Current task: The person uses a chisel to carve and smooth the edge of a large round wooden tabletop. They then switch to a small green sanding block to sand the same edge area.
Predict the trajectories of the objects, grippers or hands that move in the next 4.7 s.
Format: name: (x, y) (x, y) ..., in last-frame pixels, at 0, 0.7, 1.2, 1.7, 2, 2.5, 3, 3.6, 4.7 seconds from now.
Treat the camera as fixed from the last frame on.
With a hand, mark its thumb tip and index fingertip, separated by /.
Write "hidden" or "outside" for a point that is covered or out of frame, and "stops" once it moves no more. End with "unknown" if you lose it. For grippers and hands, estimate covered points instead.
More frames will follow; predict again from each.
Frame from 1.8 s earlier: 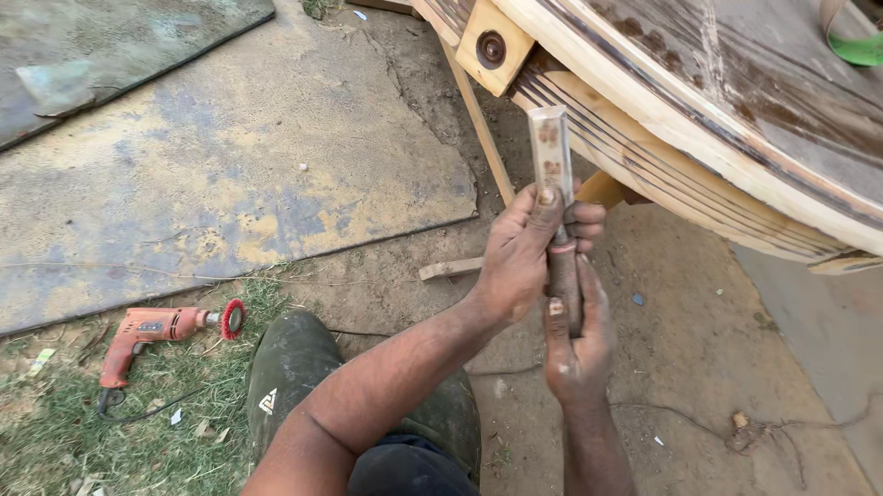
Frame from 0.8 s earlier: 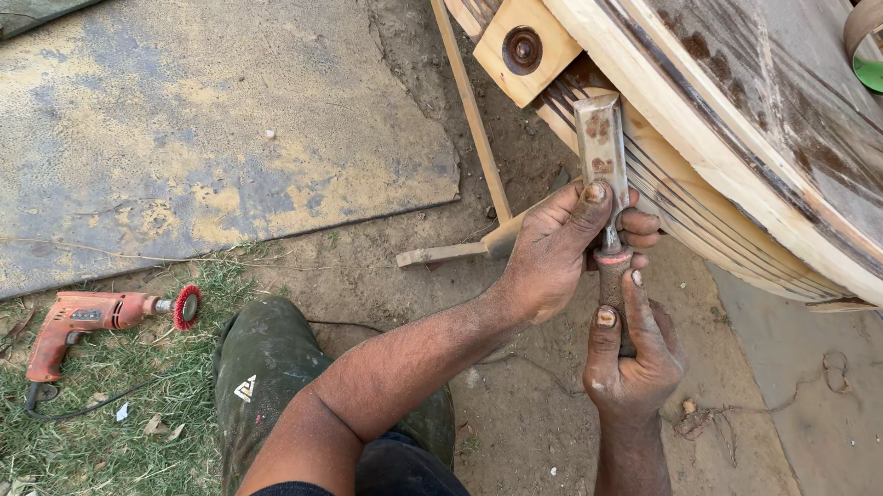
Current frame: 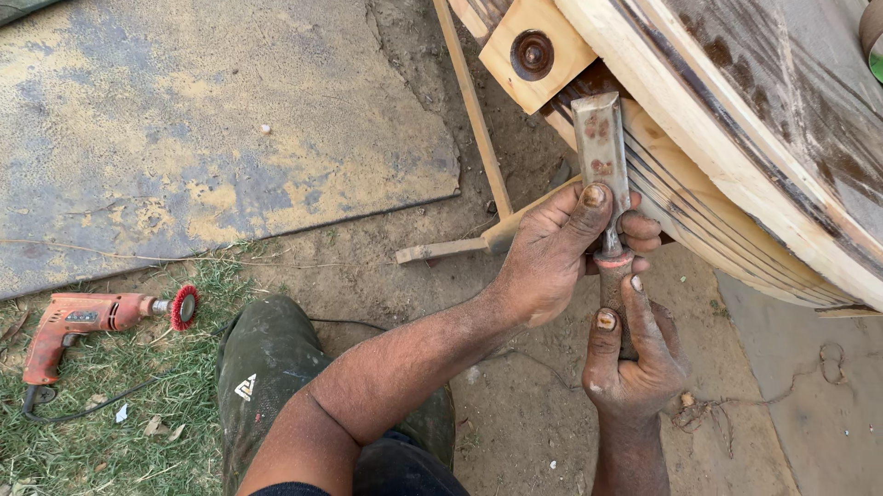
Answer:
wide chisel with wooden handle: (611, 241) (644, 236) (633, 235) (628, 238) (625, 217) (631, 220) (641, 247) (636, 247) (638, 241)
left hand: (591, 189)/(633, 202) (612, 181)/(661, 196) (613, 181)/(656, 193) (609, 185)/(649, 197) (600, 167)/(640, 182) (611, 161)/(655, 180) (620, 191)/(662, 208) (624, 183)/(658, 215) (619, 183)/(660, 205)
right hand: (608, 303)/(631, 271) (636, 306)/(660, 275) (635, 300)/(661, 270) (634, 295)/(661, 263) (629, 293)/(655, 260) (628, 300)/(649, 264) (637, 314)/(662, 286) (633, 311)/(659, 281) (639, 302)/(667, 273)

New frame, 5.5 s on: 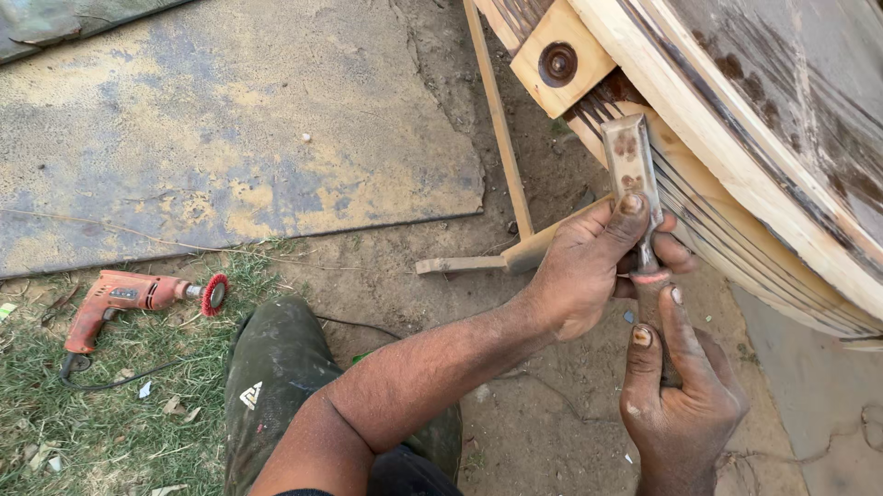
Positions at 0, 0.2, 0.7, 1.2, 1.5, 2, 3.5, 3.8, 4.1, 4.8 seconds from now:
wide chisel with wooden handle: (647, 260) (639, 231) (647, 262) (644, 233) (642, 239) (647, 237) (657, 253) (670, 250) (663, 225) (665, 218)
left hand: (630, 190)/(667, 222) (619, 176)/(664, 196) (642, 174)/(676, 208) (617, 169)/(658, 202) (629, 171)/(665, 203) (616, 161)/(669, 196) (630, 159)/(683, 200) (635, 165)/(688, 205) (635, 149)/(689, 187) (634, 142)/(691, 172)
right hand: (644, 312)/(674, 277) (646, 312)/(675, 274) (644, 314)/(673, 283) (640, 314)/(668, 279) (647, 316)/(679, 278) (641, 311)/(670, 275) (728, 476)/(772, 380) (717, 437)/(763, 355) (784, 464)/(710, 349) (687, 315)/(692, 298)

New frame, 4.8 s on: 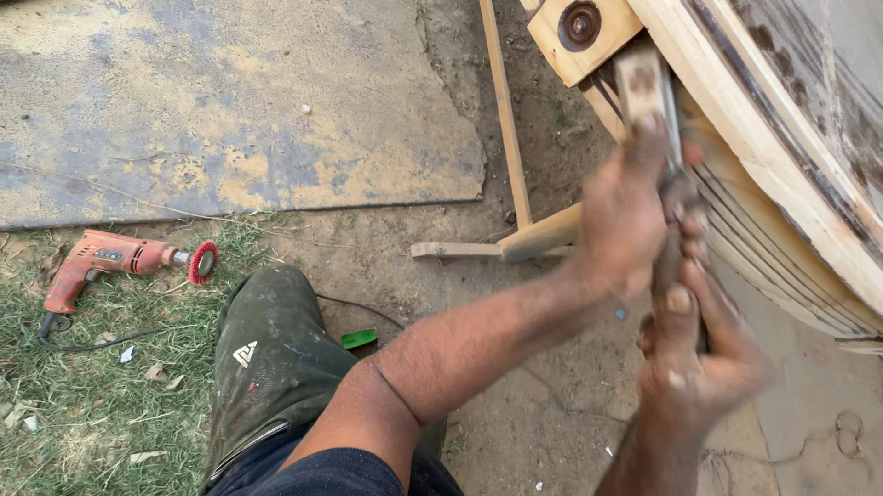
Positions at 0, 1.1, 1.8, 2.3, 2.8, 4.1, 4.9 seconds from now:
wide chisel with wooden handle: (669, 207) (657, 246) (523, 199) (512, 184) (542, 159) (539, 193) (522, 160)
left hand: (644, 125)/(699, 161) (634, 177)/(675, 204) (590, 157)/(589, 90) (583, 112)/(572, 68) (588, 99)/(578, 72) (595, 151)/(582, 94) (580, 95)/(576, 41)
right hand: (684, 306)/(690, 290) (667, 314)/(673, 294) (383, 314)/(456, 295) (375, 254)/(410, 238) (448, 188)/(488, 193) (423, 189)/(493, 215) (410, 195)/(486, 203)

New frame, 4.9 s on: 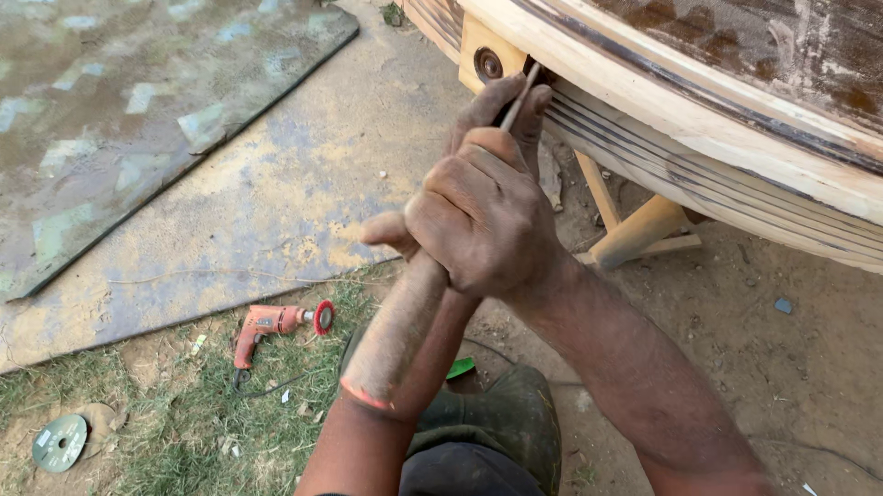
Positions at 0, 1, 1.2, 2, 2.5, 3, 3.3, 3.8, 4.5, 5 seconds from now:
wide chisel with wooden handle: (476, 179) (549, 213) (481, 175) (531, 186) (503, 182) (491, 186) (507, 193) (496, 190) (500, 175) (495, 191)
left hand: (522, 102)/(512, 54) (573, 157)/(570, 120) (537, 130)/(535, 92) (555, 128)/(542, 89) (544, 136)/(550, 105) (553, 133)/(548, 116) (546, 123)/(533, 96) (544, 138)/(534, 109) (551, 114)/(538, 96) (558, 121)/(542, 102)
right hand: (370, 237)/(443, 227) (419, 257)/(482, 251) (375, 249)/(449, 231) (402, 265)/(464, 247) (406, 256)/(459, 240) (388, 256)/(452, 237) (395, 270)/(460, 253) (395, 268)/(472, 254) (399, 248)/(463, 230) (389, 237)/(456, 240)

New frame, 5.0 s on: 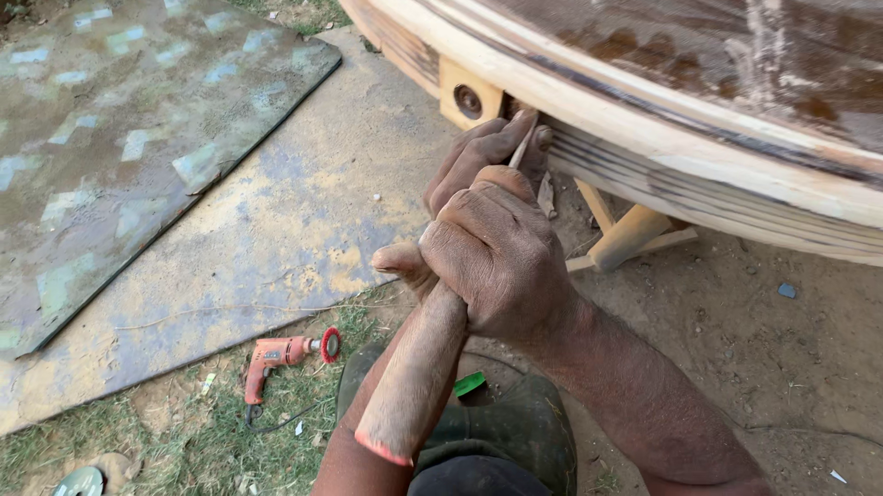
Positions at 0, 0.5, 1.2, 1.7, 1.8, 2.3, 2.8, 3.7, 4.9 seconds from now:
wide chisel with wooden handle: (486, 214) (515, 297) (493, 235) (483, 209) (483, 209) (485, 204) (494, 211) (496, 272) (506, 207)
left hand: (539, 141)/(523, 125) (519, 205)/(520, 175) (498, 204)/(495, 183) (497, 184)/(497, 177) (498, 180)/(501, 186) (501, 173)/(499, 162) (504, 181)/(506, 176) (502, 247)/(505, 212) (505, 227)/(501, 166)
right hand: (387, 268)/(452, 264) (449, 365)/(483, 320) (513, 272)/(505, 225) (478, 251)/(497, 208) (481, 254)/(496, 212) (481, 255)/(489, 221) (484, 268)/(501, 225) (547, 197)/(527, 183) (529, 159)/(496, 142)

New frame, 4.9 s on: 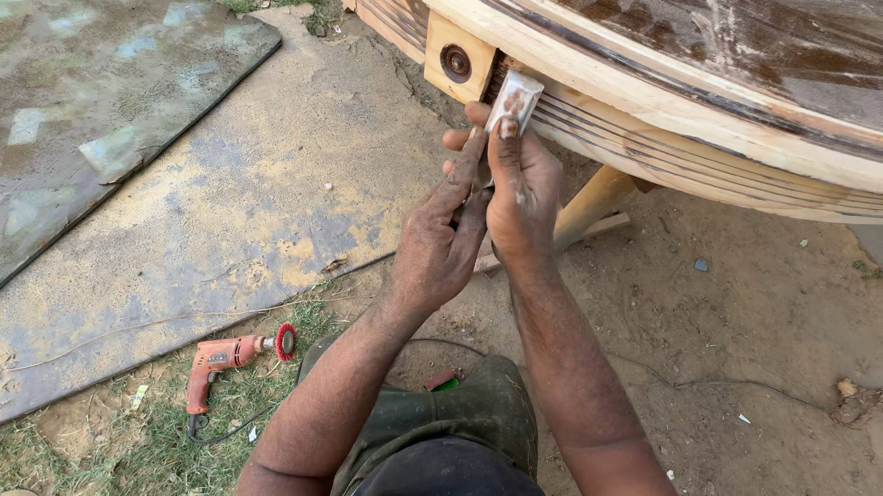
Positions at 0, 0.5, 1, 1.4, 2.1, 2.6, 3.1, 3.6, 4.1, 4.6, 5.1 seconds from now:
wide chisel with wooden handle: (483, 179) (467, 159) (467, 161) (456, 277) (673, 251) (735, 258) (797, 291) outside outside outside outside
left hand: (481, 200)/(477, 140) (468, 190)/(474, 127) (472, 163)/(475, 96) (474, 281)/(474, 226) (631, 304)/(652, 264) (725, 305)/(783, 279) (735, 342)/(806, 303) (871, 300)/outside (694, 156)/(679, 98) (697, 140)/(675, 88) (672, 148)/(651, 102)
right hand: (508, 130)/(471, 116) (498, 105)/(455, 131) (495, 111)/(454, 130) (506, 211)/(472, 219) (725, 262)/(667, 230) (780, 242)/(722, 218) (802, 284)/(879, 275) (864, 253)/outside outside outside outside

